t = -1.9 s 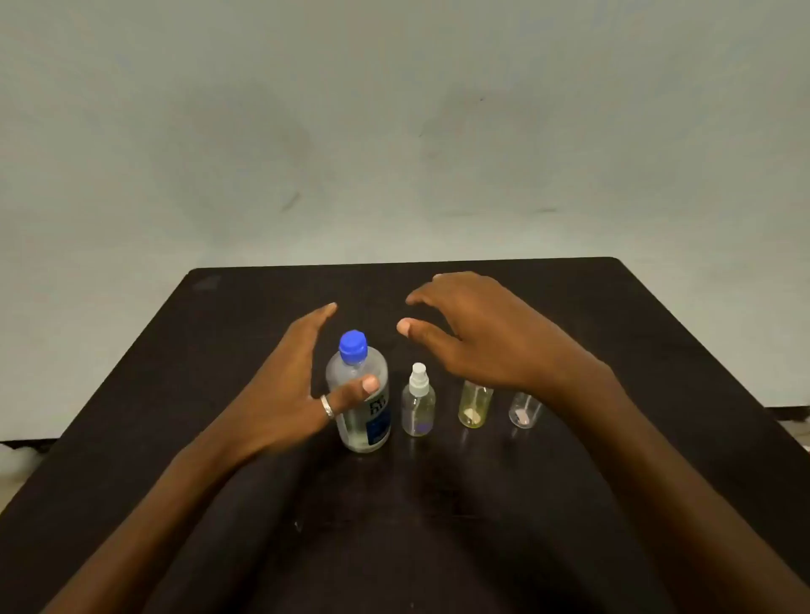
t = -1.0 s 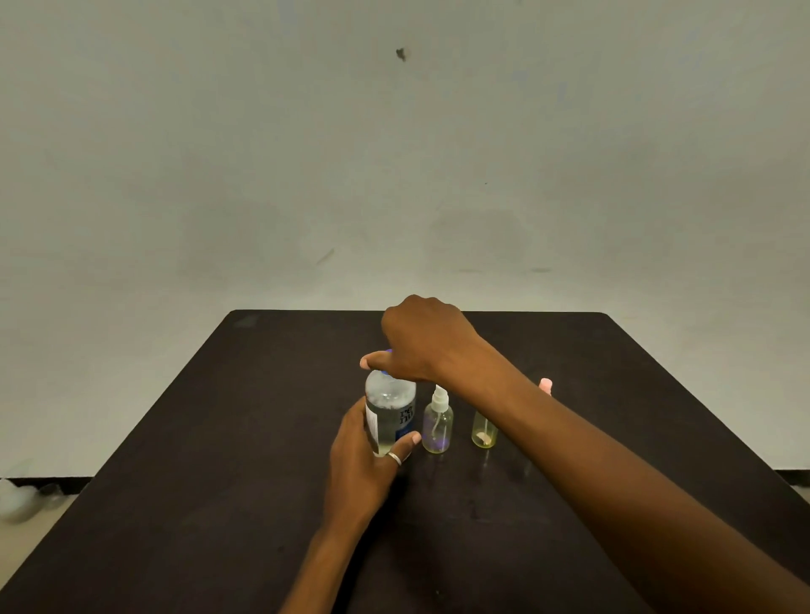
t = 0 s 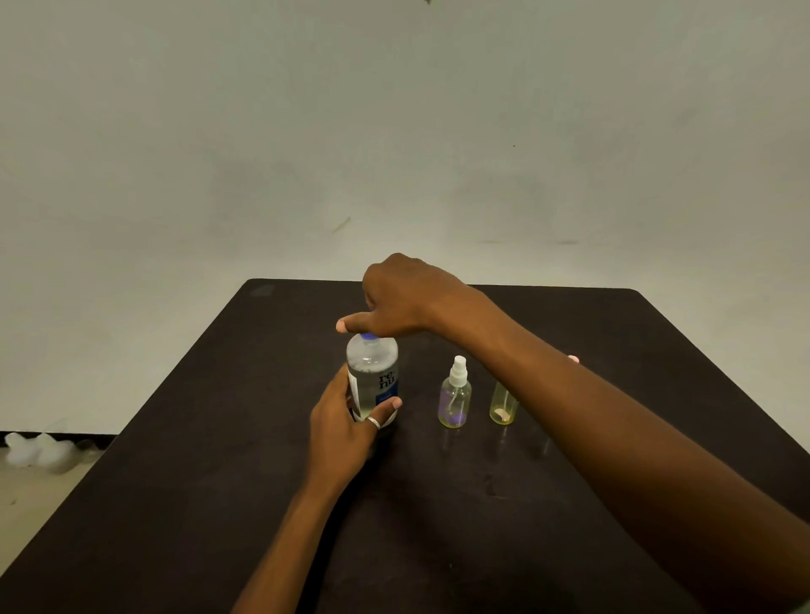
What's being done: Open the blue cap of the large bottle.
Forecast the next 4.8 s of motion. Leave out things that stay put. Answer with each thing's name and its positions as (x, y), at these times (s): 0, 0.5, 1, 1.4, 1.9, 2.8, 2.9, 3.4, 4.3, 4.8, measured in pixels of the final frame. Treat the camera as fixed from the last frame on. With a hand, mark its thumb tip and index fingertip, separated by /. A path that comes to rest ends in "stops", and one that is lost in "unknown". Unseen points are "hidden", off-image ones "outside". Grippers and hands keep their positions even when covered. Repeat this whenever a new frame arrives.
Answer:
blue bottle cap: (370, 334) (368, 323) (366, 323) (363, 318) (366, 317) (363, 320) (363, 321) (362, 319) hidden hidden
right hand: (345, 324)/(385, 315) (357, 334)/(361, 318) (361, 332)/(346, 318) (354, 329)/(368, 322) (344, 324)/(381, 314) (361, 327)/(358, 324) (355, 332)/(354, 323) (357, 330)/(359, 323) (384, 340)/(382, 341) (395, 346)/(384, 336)

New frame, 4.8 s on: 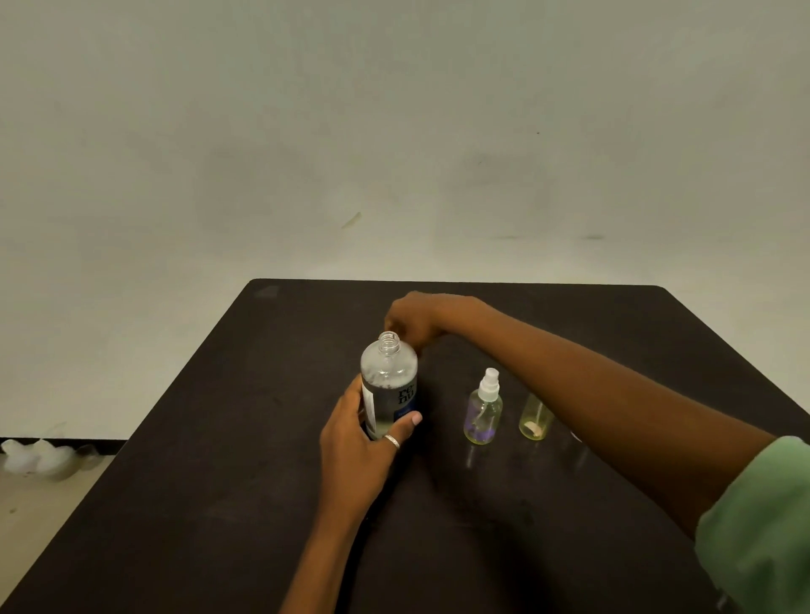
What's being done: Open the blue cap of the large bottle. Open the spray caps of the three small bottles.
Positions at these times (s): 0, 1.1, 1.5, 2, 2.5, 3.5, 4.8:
white spray cap with tube: (489, 384) (494, 373) (491, 377) (497, 378) (496, 389) hidden (509, 339)
left hand: (419, 420)/(380, 369) (505, 420)/(491, 398) (507, 420)/(491, 399) (506, 419)/(488, 398) (508, 419)/(491, 397) (506, 420)/(489, 400) (505, 420)/(482, 391)
right hand: (414, 355)/(402, 344) (470, 380)/(516, 380) (474, 381)/(490, 376) (470, 385)/(499, 378) (495, 385)/(479, 384) (477, 384)/(497, 381) (482, 323)/(485, 322)

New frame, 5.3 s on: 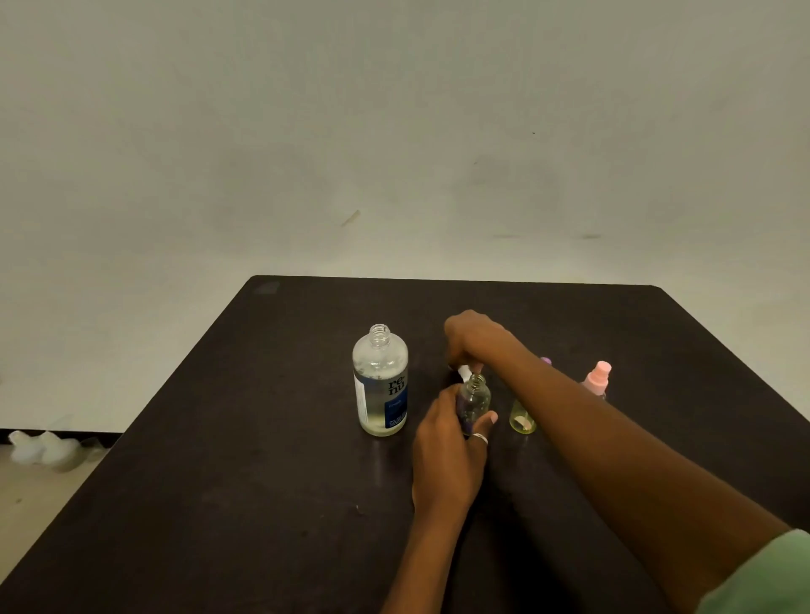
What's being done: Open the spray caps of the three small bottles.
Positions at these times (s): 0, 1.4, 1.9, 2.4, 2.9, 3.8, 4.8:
white spray cap with tube: (464, 371) (425, 378) stops
purple spray cap with tube: (545, 362) (543, 394) (547, 395) (551, 396) (552, 392) (555, 384) (497, 370)
left hand: (491, 411)/(470, 383) (565, 445)/(510, 392) (554, 429)/(544, 413) (550, 429)/(541, 407) (551, 427)/(540, 406) (552, 427)/(533, 403) (552, 426)/(531, 394)
right hand: (453, 362)/(459, 352) (536, 397)/(537, 395) (519, 386)/(559, 386) (548, 395)/(536, 397) (533, 390)/(552, 394) (559, 383)/(543, 391) (484, 357)/(492, 364)

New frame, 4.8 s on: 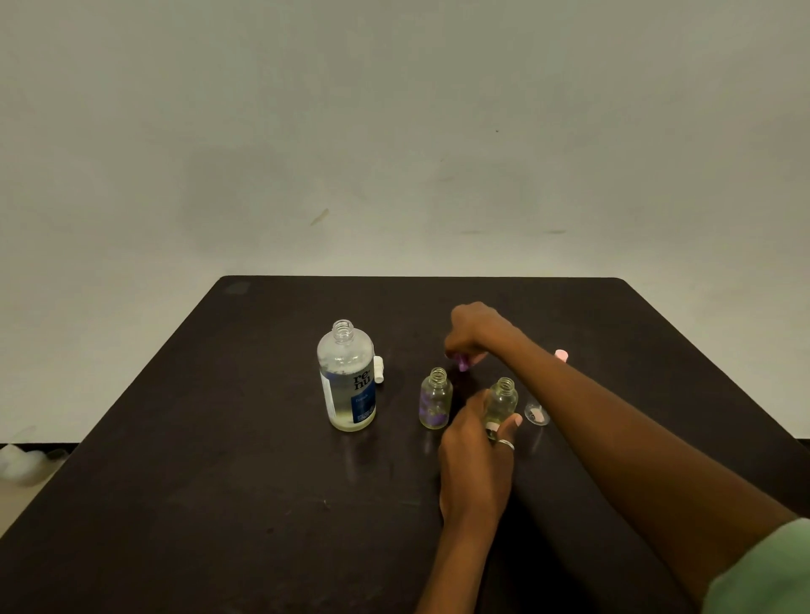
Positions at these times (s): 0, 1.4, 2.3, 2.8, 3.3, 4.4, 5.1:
pink spray cap with tube: (561, 357) (578, 369) (557, 363) (562, 370) (562, 368) (563, 365) (608, 289)
left hand: (513, 413)/(494, 384) (623, 435)/(555, 379) (555, 406)/(541, 376) (555, 411)/(543, 379) stops
right hand: (451, 351)/(459, 357) (577, 377)/(557, 376) (538, 368)/(553, 370) (560, 383)/(534, 369) (561, 381)/(541, 372) (553, 375)/(543, 364) (601, 295)/(582, 299)

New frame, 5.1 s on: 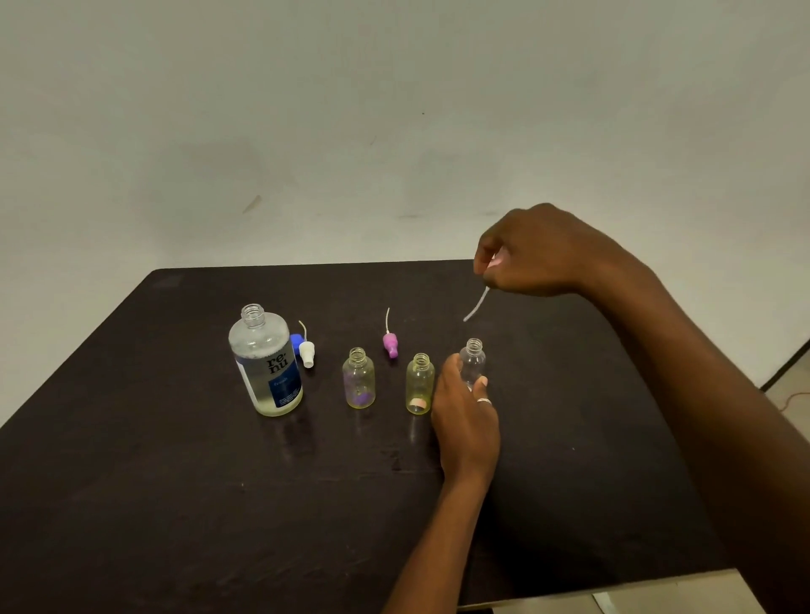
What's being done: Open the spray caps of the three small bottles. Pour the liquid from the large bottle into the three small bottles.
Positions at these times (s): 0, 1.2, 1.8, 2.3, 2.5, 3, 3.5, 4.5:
large clear bottle with blue label: (266, 362) (266, 362) (266, 362) (266, 362) (266, 362) (266, 361) (271, 315) (395, 342)
pink spray cap with tube: (497, 261) (249, 394) stops
left hand: (477, 379)/(466, 353) (484, 379)/(454, 346) (480, 427)/(444, 383) (299, 416)/(288, 394) (295, 431)/(292, 421) (300, 458)/(302, 439) (310, 437)/(310, 434) (369, 388)/(357, 366)
right hand: (496, 268)/(481, 273) (423, 307)/(453, 313) (427, 295)/(459, 309) (279, 346)/(297, 322) (239, 377)/(280, 337) (223, 386)/(286, 330) (231, 332)/(285, 292) (360, 360)/(401, 301)

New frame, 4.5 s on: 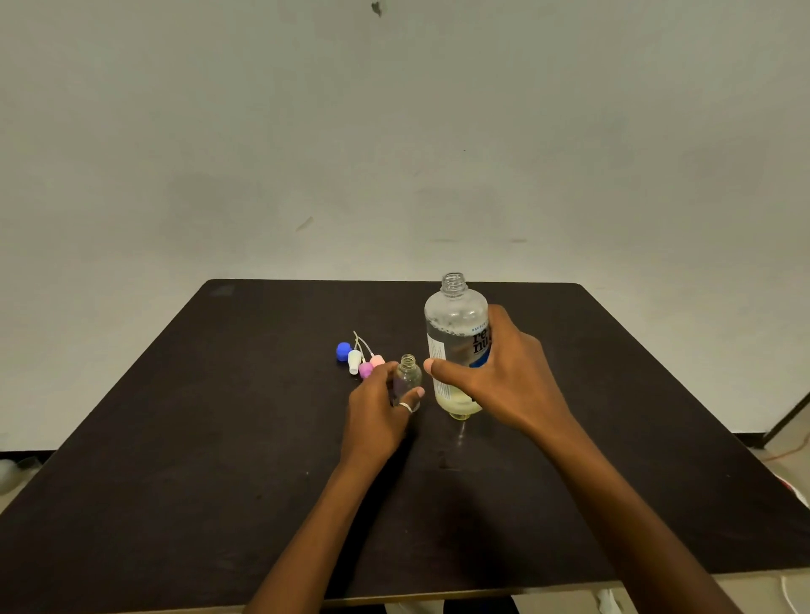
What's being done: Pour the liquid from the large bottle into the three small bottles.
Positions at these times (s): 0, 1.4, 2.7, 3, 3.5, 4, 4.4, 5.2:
large clear bottle with blue label: (458, 348) (457, 395) (458, 400) (459, 401) (462, 399) stops
small clear bottle with purple tint: (406, 381) (384, 404) (387, 410) stops
left hand: (420, 392)/(409, 372) (398, 427)/(382, 378) (404, 434)/(387, 378) stops
right hand: (430, 361)/(463, 313) (446, 433)/(457, 364) (455, 434)/(459, 364) (457, 433)/(461, 361) (466, 432)/(461, 361) stops

